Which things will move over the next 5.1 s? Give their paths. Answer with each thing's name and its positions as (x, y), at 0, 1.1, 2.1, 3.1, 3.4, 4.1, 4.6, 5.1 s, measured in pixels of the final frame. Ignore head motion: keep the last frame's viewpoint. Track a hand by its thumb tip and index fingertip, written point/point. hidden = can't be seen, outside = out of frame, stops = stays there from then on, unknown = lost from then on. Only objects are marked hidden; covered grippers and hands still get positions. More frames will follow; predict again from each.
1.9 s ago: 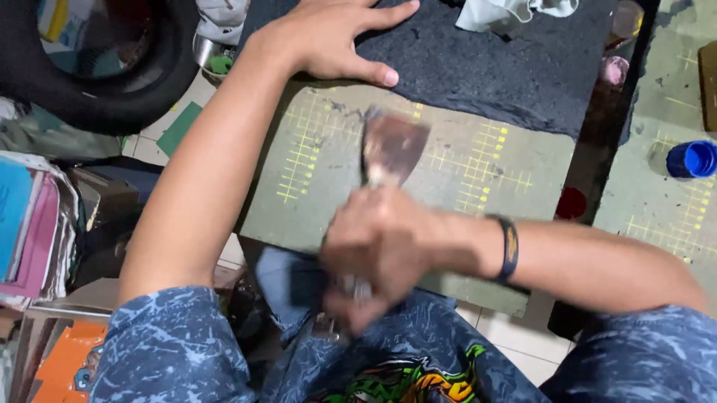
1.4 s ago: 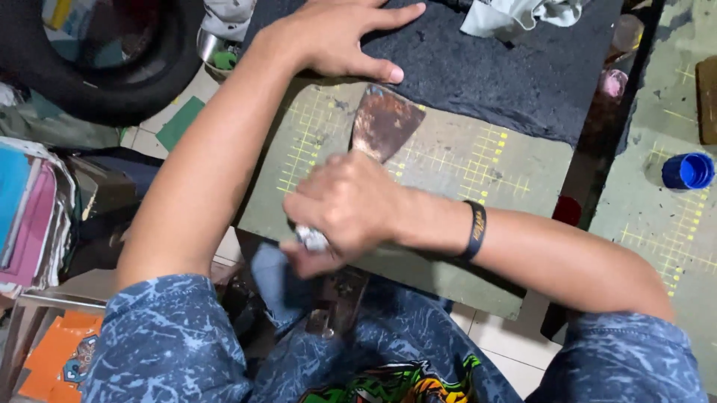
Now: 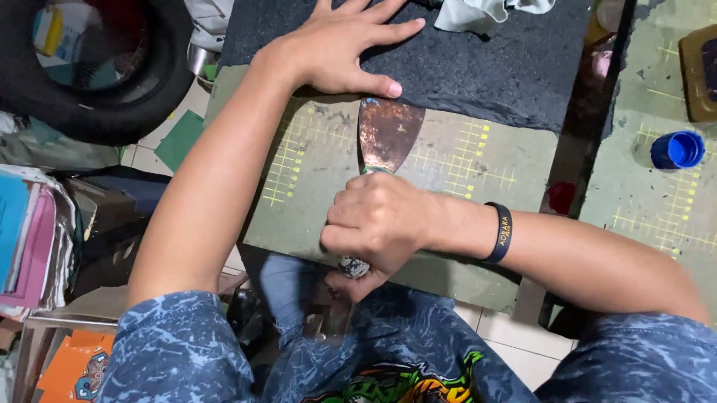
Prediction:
rusty metal scraper with white and green handle: (380, 168) (399, 195) (391, 182) (426, 202) (426, 199) (406, 184) (402, 185) (416, 201)
left hand: (395, 93)/(421, 21) (404, 93)/(423, 22) (405, 83)/(422, 18) (400, 39)/outside (438, 116)/(474, 16) (435, 94)/(465, 29) (437, 93)/(465, 28) (437, 62)/(460, 13)
right hand: (328, 275)/(350, 243) (344, 302)/(373, 278) (361, 288)/(386, 256) (375, 295)/(400, 274) (374, 302)/(389, 273) (402, 307)/(401, 256) (366, 279)/(387, 259) (361, 278)/(388, 272)

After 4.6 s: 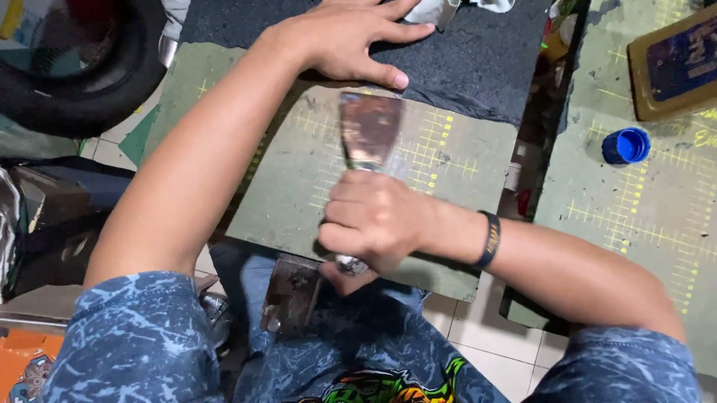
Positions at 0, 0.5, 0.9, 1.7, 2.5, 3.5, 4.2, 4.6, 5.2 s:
rusty metal scraper with white and green handle: (364, 166) (378, 182) (404, 149) (388, 218) (369, 186) (360, 161) (368, 197) (376, 155) (370, 158)
left hand: (404, 85)/(432, 23) (405, 55)/(427, 8) (404, 72)/(425, 25) unknown
right hand: (325, 259)/(348, 241) (320, 259)/(349, 255) (335, 227)/(360, 209) (318, 361)/(361, 314) (313, 286)/(341, 260) (307, 272)/(329, 232) (289, 304)/(277, 258) (303, 186)/(299, 161) (432, 111)/(437, 90)

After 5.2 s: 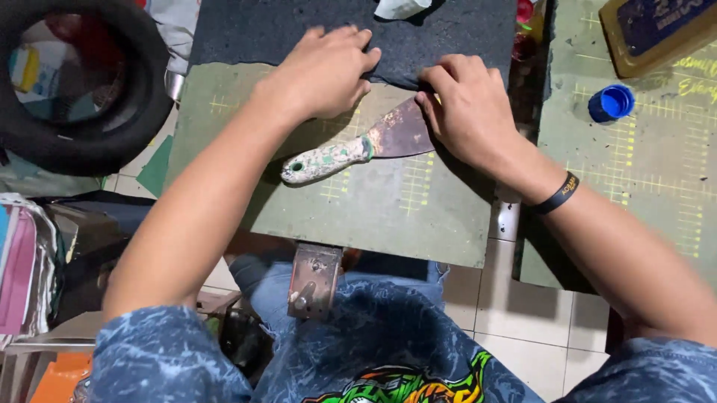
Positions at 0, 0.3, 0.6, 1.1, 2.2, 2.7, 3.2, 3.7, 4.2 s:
left hand: (366, 85)/(376, 53) (387, 94)/(384, 77) (386, 94)/(379, 85) (386, 81)/(402, 65) (394, 81)/(401, 60) (398, 64)/(402, 57) (387, 82)/(383, 76) (381, 59)/(391, 53) (369, 89)/(371, 69)
right hand: (420, 96)/(422, 76) (424, 97)/(425, 93) (426, 99)/(426, 90) (427, 77)/(435, 77) (447, 100)/(453, 71) (466, 83)/(454, 75) (424, 85)/(426, 81) (426, 75)/(428, 69) (426, 88)/(430, 79)

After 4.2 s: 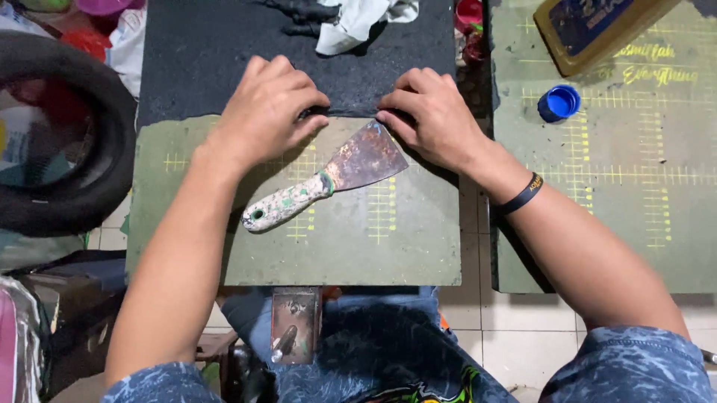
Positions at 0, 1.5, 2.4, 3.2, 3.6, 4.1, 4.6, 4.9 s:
rusty metal scraper with white and green handle: (327, 181) (323, 181) (119, 218) (118, 192) (129, 168) (163, 181) (155, 208) (158, 193)
left hand: (326, 124)/(325, 104) (161, 90)/(150, 92) (202, 113)/(201, 64) (204, 106)/(198, 55) (205, 106)/(199, 57) (191, 91)/(196, 63) unknown
right hand: (380, 116)/(383, 107) (267, 234)/(252, 199) (111, 354)/(120, 289) (50, 279)/(106, 240) (31, 248)/(99, 214) (122, 300)/(135, 251) (96, 331)/(129, 269) (112, 307)/(146, 260)

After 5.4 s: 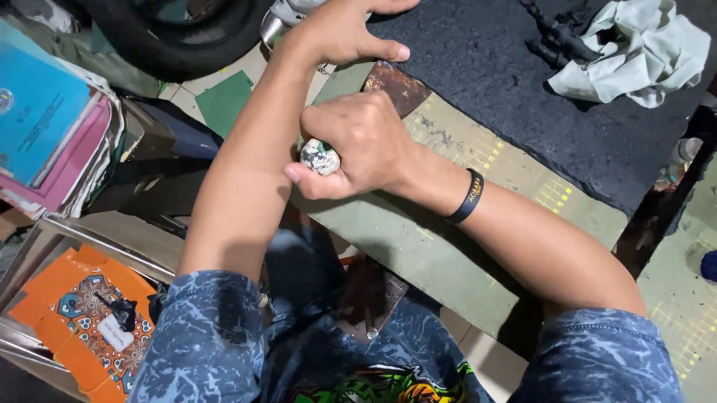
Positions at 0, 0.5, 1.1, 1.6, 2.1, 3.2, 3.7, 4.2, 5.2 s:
rusty metal scraper with white and green handle: (372, 106) (371, 115) (351, 202) (344, 192) (411, 179) (333, 101) (335, 85) (341, 105) (334, 90)
left hand: (404, 58)/outside (401, 43)/outside (407, 66)/(419, 2) (413, 53)/(410, 5) (347, 35)/(350, 34) outside outside outside outside
right hand: (289, 169)/(334, 150) (291, 187)/(329, 158) (286, 328)/(308, 271) (306, 302)/(329, 273) (422, 251)/(421, 206) (290, 185)/(318, 167) (283, 162)/(310, 146) (283, 189)/(312, 169) (284, 172)/(311, 149)

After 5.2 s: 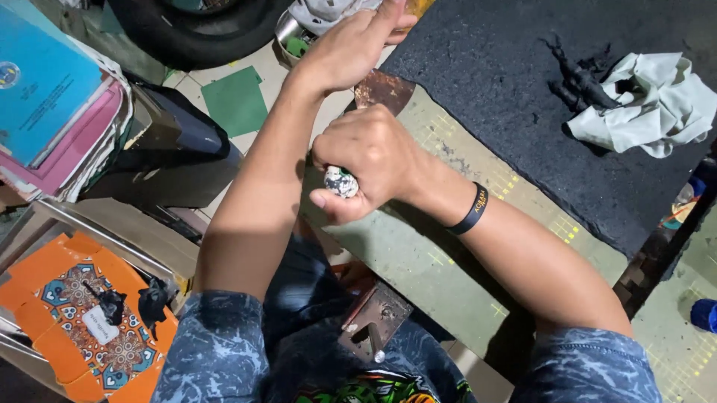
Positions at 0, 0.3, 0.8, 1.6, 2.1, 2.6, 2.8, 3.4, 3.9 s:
rusty metal scraper with white and green handle: (370, 115) (370, 115) (366, 160) (375, 162) (369, 141) (366, 123) (363, 123) (434, 114) (360, 177)
left hand: outside/(417, 20) (395, 2)/(417, 25) outside/(408, 12) (406, 72)/(401, 71) (398, 59)/(384, 69) (395, 59)/(389, 69) (393, 58)/(380, 66) (402, 48)/(418, 13) (405, 61)/(403, 29)
right hand: (312, 192)/(338, 169) (308, 187)/(333, 164) (296, 247)/(322, 217) (284, 240)/(319, 207) (310, 226)/(332, 196) (297, 209)/(330, 176) (298, 207)/(325, 175) (428, 143)/(417, 123) (322, 227)/(297, 221)

